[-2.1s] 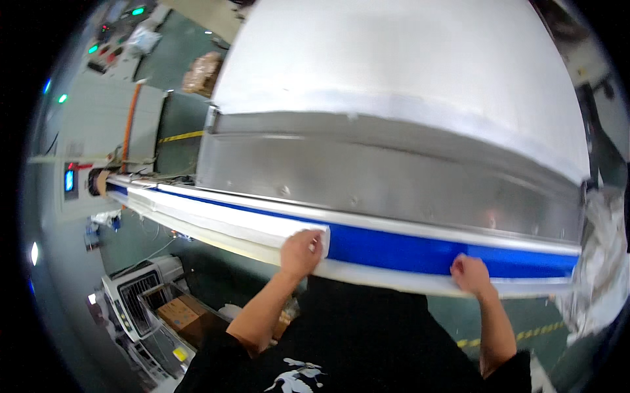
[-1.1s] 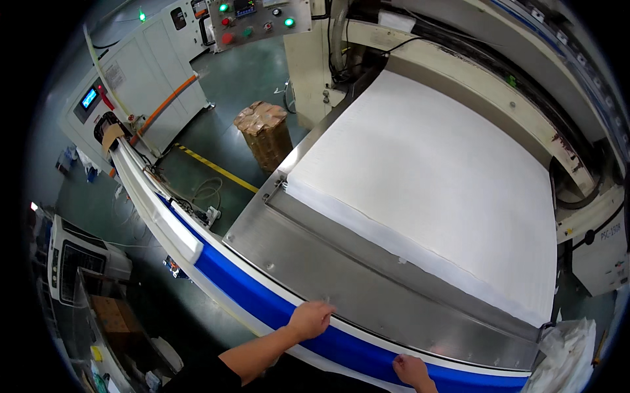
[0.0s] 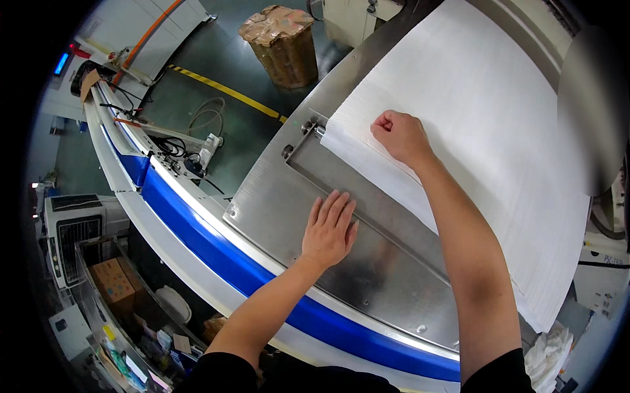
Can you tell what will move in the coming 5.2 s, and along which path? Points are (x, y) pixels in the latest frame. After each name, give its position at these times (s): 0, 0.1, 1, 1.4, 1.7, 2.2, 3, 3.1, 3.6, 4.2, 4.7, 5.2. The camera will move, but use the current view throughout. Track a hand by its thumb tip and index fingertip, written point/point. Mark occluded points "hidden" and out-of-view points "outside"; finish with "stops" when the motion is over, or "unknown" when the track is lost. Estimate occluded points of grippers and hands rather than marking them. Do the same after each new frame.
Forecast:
long stack of folded white tissue: (413, 187) (413, 187) (429, 217) (457, 247) (474, 268) (458, 276) (405, 343) (389, 354) (360, 345) (385, 352) (336, 328) (336, 328)
left hand: (354, 224)/(353, 203) (353, 223)/(353, 201) (330, 163)/(341, 147) (311, 144)/(324, 132) (295, 119)/(297, 118) (251, 109)/(256, 104) (196, 223)/(205, 216) (193, 246)/(198, 239) (199, 246)/(195, 241) (272, 249)/(270, 235) (286, 263)/(288, 248) (356, 232)/(357, 213)
right hand: (377, 127)/(380, 129) (378, 127)/(380, 128) (406, 184)/(409, 180) (525, 293)/(518, 299) (538, 312)/(532, 315) (534, 332)/(535, 328) (515, 382)/(517, 376) (506, 387)/(507, 383) (492, 390)/(492, 391) (472, 388)/(474, 379) (462, 372)/(465, 370) (457, 320)/(459, 317)

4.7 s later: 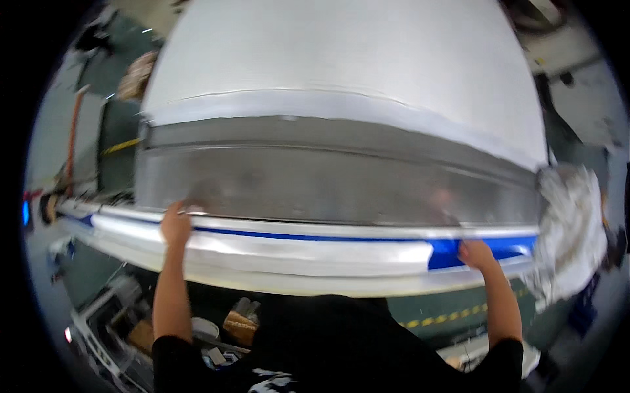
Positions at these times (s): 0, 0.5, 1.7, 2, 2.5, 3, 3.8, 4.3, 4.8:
long stack of folded white tissue: hidden (274, 100) (221, 98) (219, 100) (228, 110) (255, 103) (382, 147) (371, 137) (343, 248)
left hand: (185, 212)/(181, 200) (202, 157)/(193, 143) (180, 128)/(169, 112) (172, 114)/(167, 99) (175, 130)/(171, 119) (187, 119)/(186, 111) (140, 134)/(142, 131) (129, 128)/(134, 123) (128, 230)/(133, 226)
right hand: (460, 257)/(464, 253) (367, 185)/(374, 183) (183, 83)/(189, 81) (183, 84)/(189, 82) (189, 95)/(195, 93) (437, 116)/(440, 125) (530, 172)/(530, 171) (558, 187)/(556, 178) (543, 255)/(540, 249)

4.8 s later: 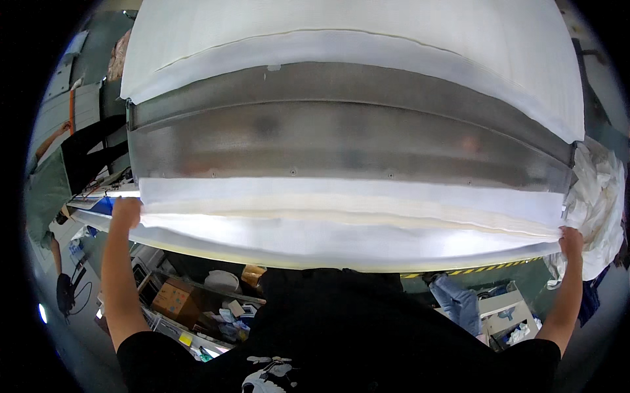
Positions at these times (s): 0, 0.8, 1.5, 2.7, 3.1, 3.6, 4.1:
long stack of folded white tissue: (345, 214) (315, 219) (332, 233) (124, 286) stops
left hand: (133, 214)/(137, 207) (141, 205)/(139, 200) (186, 193)/(184, 187) (217, 212)/(216, 216) (212, 200)/(213, 200) (286, 252)/(280, 241) (300, 249)/(299, 244)
right hand: (566, 239)/(564, 230) (546, 249)/(547, 249) (490, 226)/(498, 215) (464, 225)/(465, 227) (471, 217)/(470, 217) (472, 215)/(471, 212) (473, 211)/(471, 208)

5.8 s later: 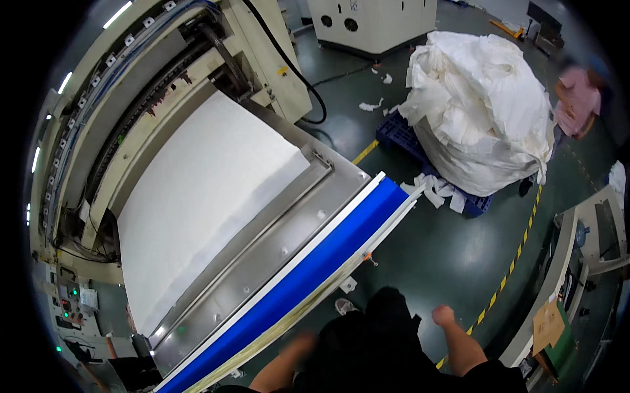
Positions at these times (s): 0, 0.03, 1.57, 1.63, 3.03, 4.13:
left hand: (319, 342)/(318, 341) (318, 340)/(316, 341) (377, 323)/(376, 326) (378, 324)/(377, 327) (376, 384)/(378, 382) outside
right hand: (433, 313)/(436, 313) (429, 316)/(432, 316) (431, 255)/(433, 256) (433, 257)/(435, 257) (373, 297)/(375, 292) (215, 353)/(219, 351)

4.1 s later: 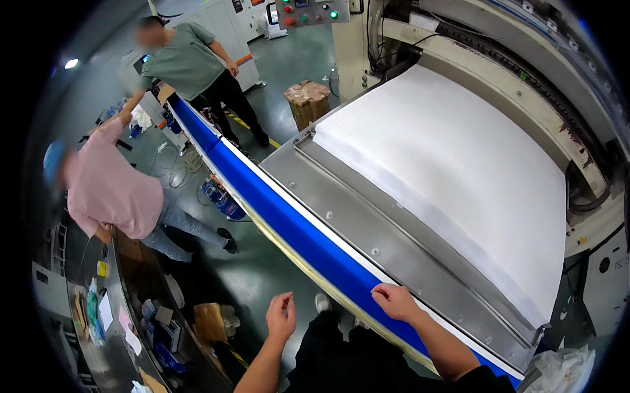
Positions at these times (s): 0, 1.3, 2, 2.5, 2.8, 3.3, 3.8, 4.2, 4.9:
long stack of folded white tissue: (408, 192) (382, 200) (383, 198) (381, 210) (403, 237) (422, 275) (410, 274) (413, 249) (337, 327)
left hand: (290, 301)/(290, 296) (339, 189)/(340, 178) (328, 149)/(335, 138) (315, 153)/(321, 143) (311, 149)/(325, 143) (304, 133)/(302, 135) (293, 131)/(297, 133) (284, 123)/(290, 126) (239, 197)/(236, 195)
right hand: (375, 295)/(375, 293) (345, 135)/(349, 138) (348, 134)/(350, 136) (375, 170)/(379, 174) (465, 236)/(466, 246) (531, 309)/(531, 316) (539, 334)/(538, 326) (557, 354)/(558, 349) outside

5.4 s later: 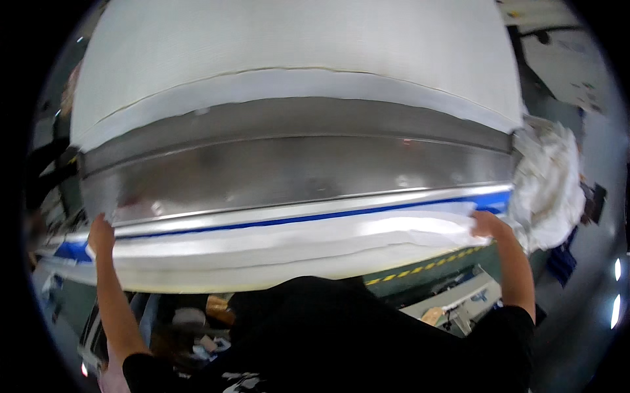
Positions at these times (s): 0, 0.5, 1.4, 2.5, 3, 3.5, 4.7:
long stack of folded white tissue: (290, 246) (249, 238) (249, 238) (249, 238) hidden hidden hidden
long stack of folded white tissue: hidden hidden (140, 97) (139, 100) (202, 94) (319, 95) (281, 205)
left hand: (106, 223)/(103, 213) (122, 197)/(116, 188) (133, 150)/(124, 139) (102, 129)/(93, 122) (95, 153)/(94, 133) (90, 142)/(93, 136) (82, 229)/(87, 221)
right hand: (474, 235)/(473, 222) (456, 216)/(460, 214) (102, 99)/(108, 93) (104, 93)/(110, 90) (253, 68)/(269, 71) (486, 106)/(485, 117) (535, 206)/(531, 195)

